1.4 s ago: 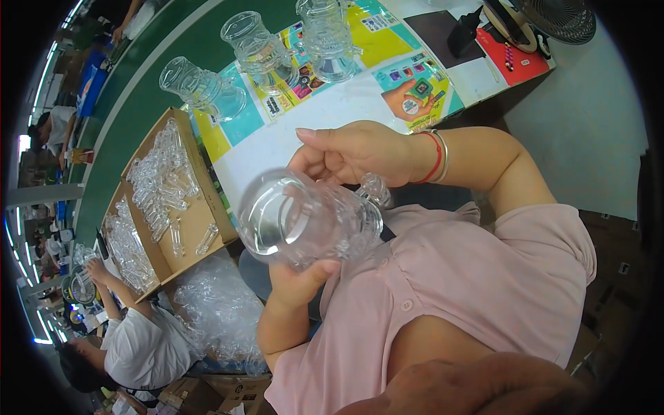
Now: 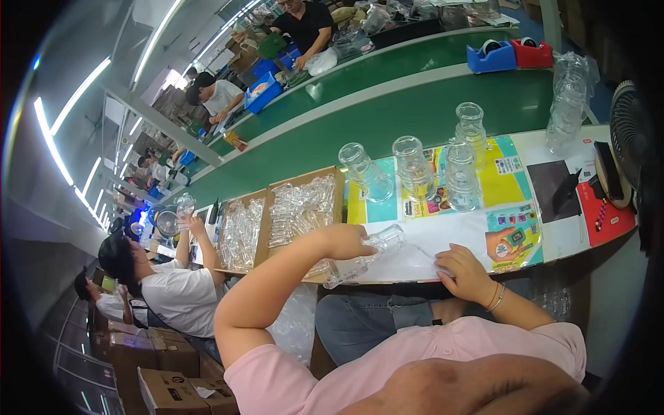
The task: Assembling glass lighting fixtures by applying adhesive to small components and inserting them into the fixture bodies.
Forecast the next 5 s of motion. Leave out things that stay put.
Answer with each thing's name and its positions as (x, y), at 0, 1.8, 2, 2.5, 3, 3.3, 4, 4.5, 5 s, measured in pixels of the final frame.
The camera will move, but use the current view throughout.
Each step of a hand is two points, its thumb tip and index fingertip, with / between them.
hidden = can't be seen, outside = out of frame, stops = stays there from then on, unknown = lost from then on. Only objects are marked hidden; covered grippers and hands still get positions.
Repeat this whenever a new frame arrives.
clear glass fixture body with side pieces: (365, 254) (434, 308) (419, 296) (345, 277) (340, 285) (337, 288) (307, 224) (315, 147) (306, 148)
left hand: (376, 252)/(361, 238) (411, 331)/(420, 296) (394, 307)/(406, 284) (307, 286)/(335, 258) (303, 302)/(328, 269) (306, 316)/(329, 275) (327, 257)/(313, 233) (306, 151)/(296, 151) (271, 247)/(263, 239)
right hand: (444, 273)/(442, 264) (434, 288)/(424, 295) (436, 246)/(412, 262) (396, 275)/(385, 249) (393, 279)/(382, 255) (390, 275)/(378, 255) (419, 281)/(414, 254) (426, 279)/(422, 266) (431, 274)/(425, 263)

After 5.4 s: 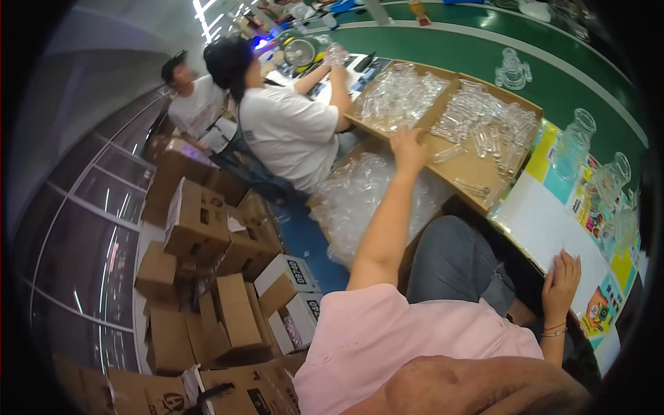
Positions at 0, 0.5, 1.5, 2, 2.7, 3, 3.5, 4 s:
left hand: (424, 144)/(421, 131) (417, 141)/(416, 138) (415, 141)/(412, 140) (417, 142)/(415, 141) (415, 143)/(411, 142) (418, 143)/(421, 140) stops
right hand: (558, 269)/(560, 258) (556, 266)/(559, 253) (514, 284)/(514, 280) (503, 281)/(504, 278) (519, 258)/(522, 257) (525, 262)/(528, 263) (519, 282)/(523, 285) (519, 290)/(524, 295)

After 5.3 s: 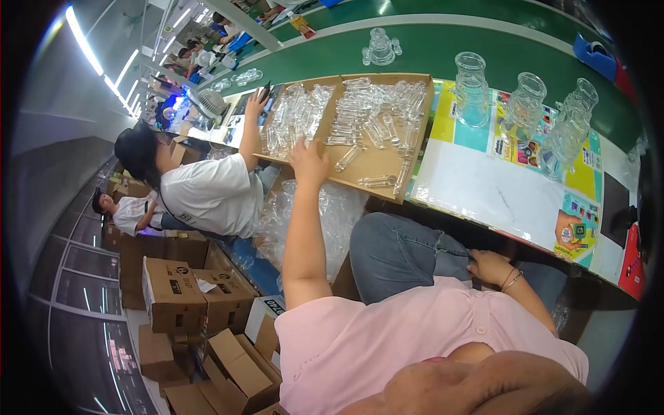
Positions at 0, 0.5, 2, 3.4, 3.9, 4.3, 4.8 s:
small clear glass tube component: hidden hidden (508, 142) (493, 158) (489, 149) (492, 150) (504, 164)
black glue bottle with nozzle: (626, 220) (626, 220) (619, 249) (547, 218) (561, 185) (585, 163) (586, 156)
left hand: (327, 152)/(317, 142) (306, 135)/(299, 133) (492, 164)/(483, 137) (476, 164)/(472, 140) (475, 167)/(469, 141) (480, 169)/(466, 144) (492, 187)/(479, 159)
right hand: (471, 267)/(471, 253) (491, 288)/(491, 283) (614, 245)/(619, 223) (541, 253)/(542, 206) (557, 217)/(575, 180) (584, 193)/(613, 155) (615, 153)/(594, 124)

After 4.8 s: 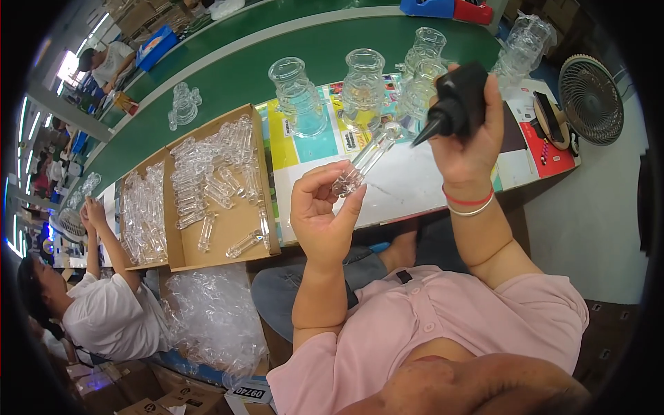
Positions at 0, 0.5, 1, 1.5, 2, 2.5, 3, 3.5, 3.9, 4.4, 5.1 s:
small clear glass tube component: (367, 160) (370, 160) (368, 158) (367, 160) (370, 164) (371, 174) (371, 195) (379, 187) (373, 180) (338, 160) (334, 177)
black glue bottle with nozzle: (460, 102) (455, 150) (449, 168) (451, 156) (458, 180) (452, 224) (455, 239) (458, 235) (473, 185) (480, 142) (463, 147)
left hand: (364, 191)/(336, 171) (372, 197)/(342, 179) (372, 197)/(341, 181) (370, 197)/(340, 184) (371, 197)/(351, 182) (367, 197)/(351, 175) (378, 210)/(361, 171) (372, 205)/(351, 173) (370, 197)/(355, 172) (350, 161)/(325, 139) (296, 175)/(265, 160)
right hand: (495, 81)/(457, 66) (473, 150)/(461, 107) (457, 180)/(457, 128) (452, 158)/(451, 118) (458, 186)/(464, 135) (433, 259)/(472, 202) (449, 284)/(487, 235) (453, 283)/(489, 233) (482, 200)/(487, 139) (502, 121)/(482, 109) (481, 126)/(462, 115)

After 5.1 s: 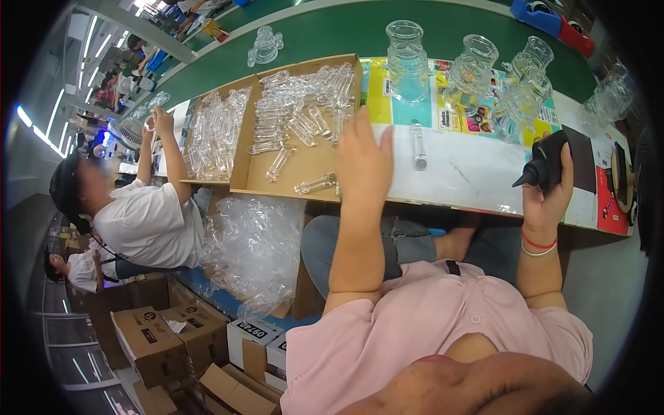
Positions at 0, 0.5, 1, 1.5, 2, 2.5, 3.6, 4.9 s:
small clear glass tube component: hidden hidden (289, 74) (358, 112) (505, 166) (502, 170) (398, 118) (469, 144)
black glue bottle with nozzle: (546, 162) (548, 164) (546, 162) (566, 169) (572, 169) (578, 161) (558, 156) (539, 187)
left hand: (389, 133)/(363, 111) (338, 123)/(321, 99) (286, 78)/(282, 79) (305, 87)/(332, 80) (509, 184)/(500, 165) (491, 183)/(489, 165) (398, 149)/(377, 131) (458, 179)/(441, 154)
right hand: (566, 149)/(552, 131) (568, 154)/(555, 136) (567, 153)/(554, 136) (585, 161)/(570, 142) (585, 168)/(574, 145) (592, 154)/(580, 135) (582, 146)/(561, 125) (544, 204)/(560, 151)

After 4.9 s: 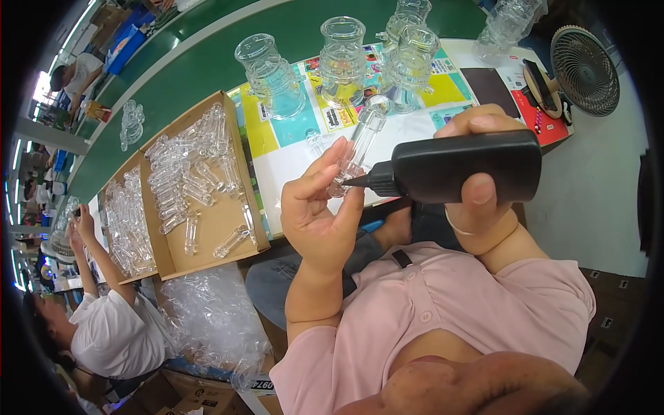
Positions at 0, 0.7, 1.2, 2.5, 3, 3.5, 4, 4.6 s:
small clear glass tube component: (359, 145) (364, 152) (361, 157) (350, 157) (345, 154) (369, 155) (388, 181) (408, 182)
black glue bottle with nozzle: (460, 168) (468, 154) (443, 235) (430, 254) (438, 232) (477, 88) (497, 94) (510, 102)
left hand: (362, 186)/(330, 172) (363, 187)/(350, 171) (359, 184)/(340, 157) (351, 185)/(320, 167) (349, 179)/(322, 164) (359, 177)/(359, 156) (379, 192)/(364, 169) (400, 171)/(393, 156)
right hand: (474, 187)/(474, 112) (477, 167)/(474, 105) (429, 275)/(467, 223) (420, 268)/(452, 264) (427, 269)/(468, 230) (486, 80)/(471, 83) (497, 106)/(489, 100) (509, 116)/(485, 107)

